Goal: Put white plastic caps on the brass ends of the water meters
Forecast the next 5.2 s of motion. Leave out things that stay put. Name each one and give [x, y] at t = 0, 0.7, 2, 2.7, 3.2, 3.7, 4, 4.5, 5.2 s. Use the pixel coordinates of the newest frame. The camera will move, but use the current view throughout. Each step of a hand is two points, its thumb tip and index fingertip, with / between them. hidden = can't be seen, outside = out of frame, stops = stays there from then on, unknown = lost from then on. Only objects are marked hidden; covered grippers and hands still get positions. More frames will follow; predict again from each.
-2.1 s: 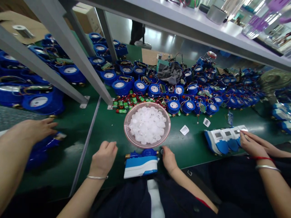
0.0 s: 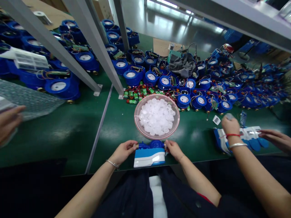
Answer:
white plastic cap: [137, 146] [135, 147] [135, 148] [133, 147] [135, 146] [134, 147] [134, 147] [136, 149] [134, 151]
right hand: [166, 142]/[164, 147] [166, 144]/[164, 143] [166, 142]/[164, 150] [167, 142]/[165, 140] [165, 141]/[163, 140] [165, 143]/[163, 142] [164, 145]/[164, 142] [163, 144]/[163, 143] [227, 140]/[230, 137]

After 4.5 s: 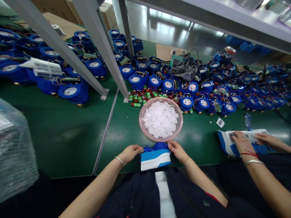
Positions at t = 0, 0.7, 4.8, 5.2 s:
blue and white water meter: [156, 157] [155, 160] [69, 132] [69, 132]
blue and white water meter: [229, 144] [229, 144] [179, 166] [157, 156]
left hand: [144, 148]/[141, 152] [143, 154]/[141, 150] [180, 193]/[175, 156] [147, 166]/[147, 157]
right hand: [168, 145]/[167, 144] [232, 142]/[235, 139] [206, 178]/[197, 153] [172, 174]/[164, 151]

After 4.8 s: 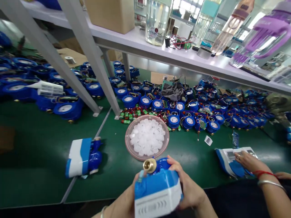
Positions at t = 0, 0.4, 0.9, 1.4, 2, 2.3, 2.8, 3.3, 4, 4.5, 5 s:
blue and white water meter: [157, 189] [141, 179] [143, 178] stops
white plastic cap: hidden hidden hidden [145, 143] [143, 142] [127, 159] [130, 168] [129, 168] [129, 167] [130, 167] [132, 166]
left hand: [143, 212]/[150, 174] [125, 190]/[129, 180] [142, 152]/[143, 151] [145, 147]/[147, 143] [145, 144]/[145, 140] [132, 159]/[130, 156] [132, 162]/[128, 173] [134, 160]/[128, 172] [132, 162]/[128, 173] [130, 168]/[131, 161] [130, 164]/[131, 160]
right hand: [180, 200]/[173, 172] [151, 201]/[147, 172] [147, 151]/[143, 149] [163, 165]/[163, 161] [160, 166]/[161, 164] [160, 168]/[161, 165] [159, 168]/[160, 166] [158, 171]/[160, 167] [159, 171]/[160, 166] [163, 163]/[160, 168] [162, 163]/[161, 162]

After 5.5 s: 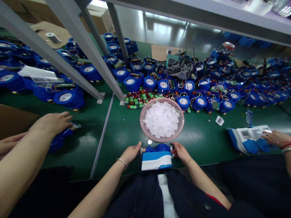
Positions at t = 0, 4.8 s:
blue and white water meter: [156, 157] [97, 130]
white sheet of labels: [40, 76] outside
left hand: [141, 146]/[141, 149] outside

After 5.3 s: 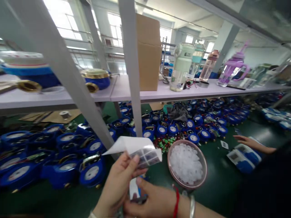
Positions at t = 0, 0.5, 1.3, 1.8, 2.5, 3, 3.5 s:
blue and white water meter: [138, 191] [138, 191] [138, 191] [156, 192] [167, 207] stops
white sheet of labels: [136, 151] [218, 152] [212, 203] stops
left hand: [134, 157]/[135, 150] [217, 151]/[213, 151] [156, 213]/[140, 210] [160, 204]/[147, 193] outside outside outside
right hand: [148, 197]/[141, 190] [218, 167]/[204, 157] [246, 189]/[226, 178] [228, 193]/[214, 183] [216, 204]/[207, 200] outside outside

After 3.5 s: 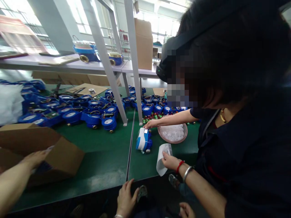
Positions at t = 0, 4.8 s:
right hand: [168, 156]/[166, 157] [238, 126]/[230, 123]

